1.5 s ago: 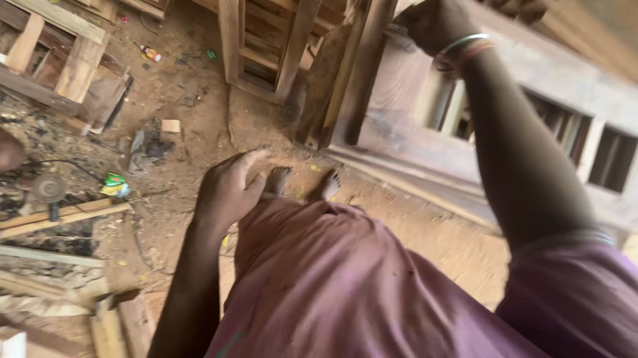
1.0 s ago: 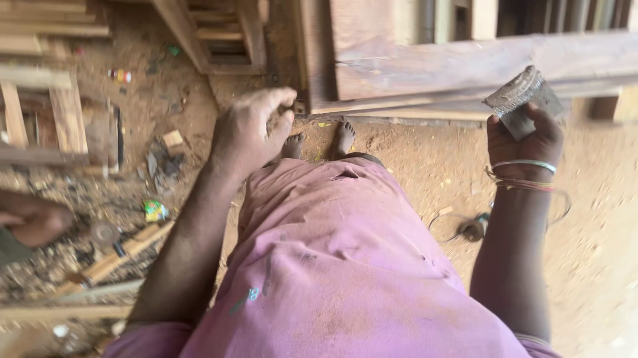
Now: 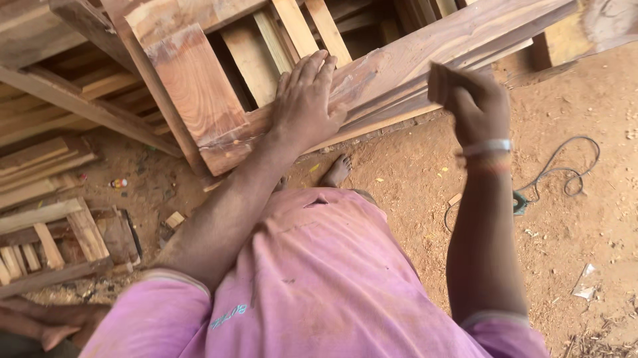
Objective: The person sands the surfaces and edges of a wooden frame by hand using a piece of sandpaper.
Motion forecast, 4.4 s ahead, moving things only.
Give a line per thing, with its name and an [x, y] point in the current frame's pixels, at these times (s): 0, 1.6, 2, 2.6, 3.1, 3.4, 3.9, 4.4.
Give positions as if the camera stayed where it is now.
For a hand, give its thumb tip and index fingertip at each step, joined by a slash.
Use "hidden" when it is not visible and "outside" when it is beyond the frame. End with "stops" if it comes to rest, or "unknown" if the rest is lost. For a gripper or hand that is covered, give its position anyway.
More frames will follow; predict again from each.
flat metal scraper blade: [442, 85] [465, 102] [399, 111] [398, 133] [481, 159] [510, 87] [478, 135] [474, 84]
wooden frame with two pale crossbars: [339, 25] [339, 25] [339, 25] [339, 25] [360, 32] [343, 39] [341, 43] [337, 36]
left hand: [337, 109]/[326, 53] [378, 142]/[424, 136] [313, 119]/[340, 86] [382, 83]/[393, 46] [403, 115]/[401, 59] [391, 123]/[393, 52] [394, 127]/[398, 55] [379, 100]/[360, 53]
right hand: [453, 86]/[439, 72] [483, 110]/[469, 102] [413, 109]/[402, 106] [405, 136]/[394, 132] [483, 163]/[485, 148] [495, 98]/[511, 78] [471, 140]/[476, 119] [480, 93]/[470, 83]

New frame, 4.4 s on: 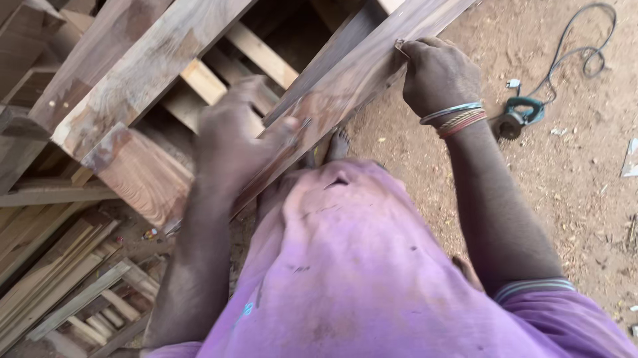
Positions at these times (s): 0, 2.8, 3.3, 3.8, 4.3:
flat metal scraper blade: [402, 48] [181, 181] [219, 189] [209, 176] [231, 178]
right hand: [413, 56]/[399, 47] [181, 183]/[183, 177] [217, 185]/[224, 189] [199, 160]/[212, 162] [234, 181]/[226, 178]

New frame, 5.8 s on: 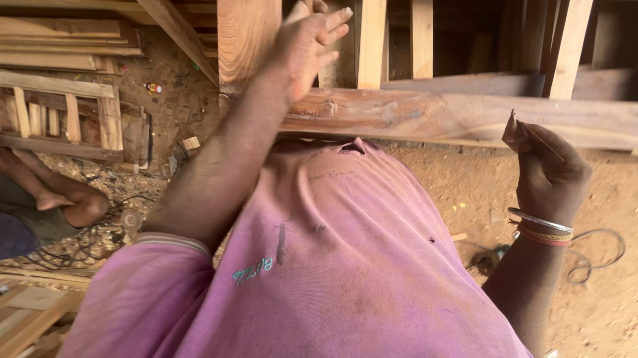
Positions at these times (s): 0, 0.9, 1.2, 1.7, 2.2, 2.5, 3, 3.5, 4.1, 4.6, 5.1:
flat metal scraper blade: [514, 132] [535, 64] [528, 72] [493, 45] [438, 21] [438, 88] [478, 172] [428, 205] [415, 236] [447, 238] [480, 218]
left hand: [338, 26]/[326, 0] outside [371, 17]/[387, 12] [323, 23]/[338, 10] [285, 111]/[297, 86] [359, 86]/[379, 58] [386, 153]/[398, 137] [367, 195]/[373, 181] [397, 200]/[402, 189] [458, 237]/[464, 216] [485, 190]/[489, 174]
right hand: [524, 147]/[523, 128] [545, 68]/[543, 55] [536, 82]/[536, 70] [509, 64]/[513, 41] [447, 27]/[440, 16] [466, 91]/[454, 79] [490, 183]/[491, 163] [441, 220]/[441, 199] [449, 221]/[429, 233] [455, 230]/[465, 242] [494, 203]/[493, 203]

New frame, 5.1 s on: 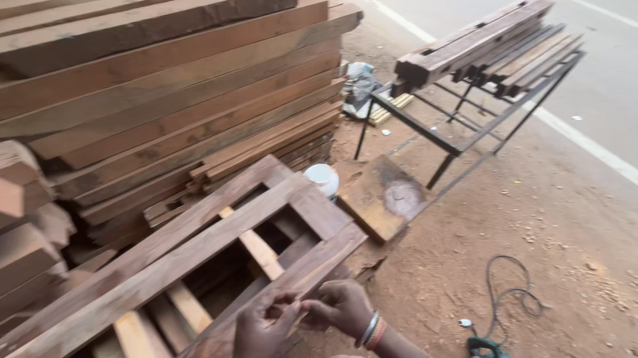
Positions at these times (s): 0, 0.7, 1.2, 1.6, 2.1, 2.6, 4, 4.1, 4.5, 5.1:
flat metal scraper blade: [314, 320] [324, 295] [331, 293] [336, 295] [341, 268] [348, 238] [243, 236] [243, 222] [281, 193] [259, 246]
left hand: [298, 303]/[294, 293] [305, 291]/[299, 273] [317, 289]/[306, 273] [328, 285]/[314, 273] [307, 285]/[304, 275] [310, 321]/[305, 297] [269, 307]/[247, 298] [273, 310]/[253, 301] [276, 314]/[257, 301] [277, 318]/[257, 302]
right hand: [304, 306]/[314, 303] [316, 284]/[336, 284] [324, 285]/[339, 282] [328, 285]/[340, 286] [342, 235]/[345, 251] [352, 227]/[344, 227] [244, 240]/[252, 239] [246, 220]/[238, 228] [275, 196]/[283, 194] [263, 247]/[259, 247]

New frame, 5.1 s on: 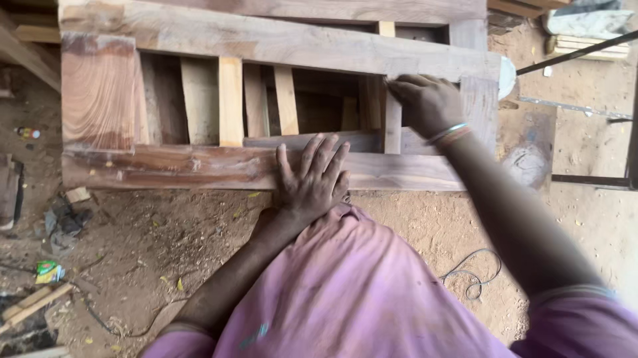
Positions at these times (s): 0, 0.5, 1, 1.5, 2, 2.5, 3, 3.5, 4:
flat metal scraper blade: [393, 87] [359, 65] [457, 137] [432, 79] [470, 131] [482, 130] [492, 135] [483, 131] [482, 133]
left hand: [348, 168]/[345, 137] [351, 172]/[347, 138] [363, 171]/[354, 125] [377, 163]/[370, 128] [395, 166]/[396, 130] [411, 168]/[423, 142] [396, 94]/[388, 73] [401, 87]/[389, 70] [396, 88]/[383, 75]
right hand: [396, 92]/[391, 87] [358, 67]/[368, 72] [471, 133]/[462, 119] [444, 87]/[442, 68] [482, 131]/[475, 113] [489, 134]/[482, 118] [495, 138]/[502, 123] [487, 133]/[494, 120] [485, 136]/[491, 123]

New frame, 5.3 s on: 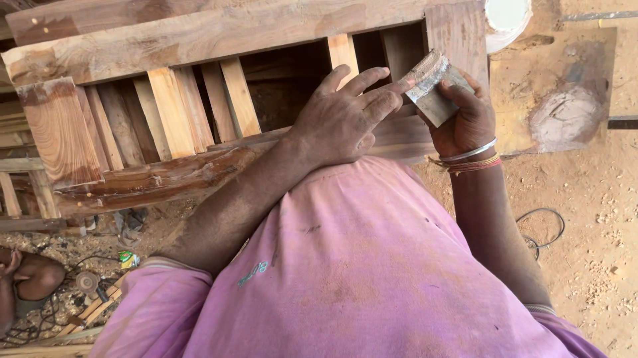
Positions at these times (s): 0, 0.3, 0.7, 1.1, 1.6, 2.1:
flat metal scraper blade: [437, 88] [469, 78] [483, 82] stops
left hand: [372, 129]/[406, 80] [364, 125]/[379, 81] [307, 55]/[342, 30] [306, 60]/[338, 43] [309, 63]/[338, 40] [311, 50]/[343, 39]
right hand: [446, 82]/[436, 66] [472, 83]/[483, 63] [488, 88]/[504, 68] stops

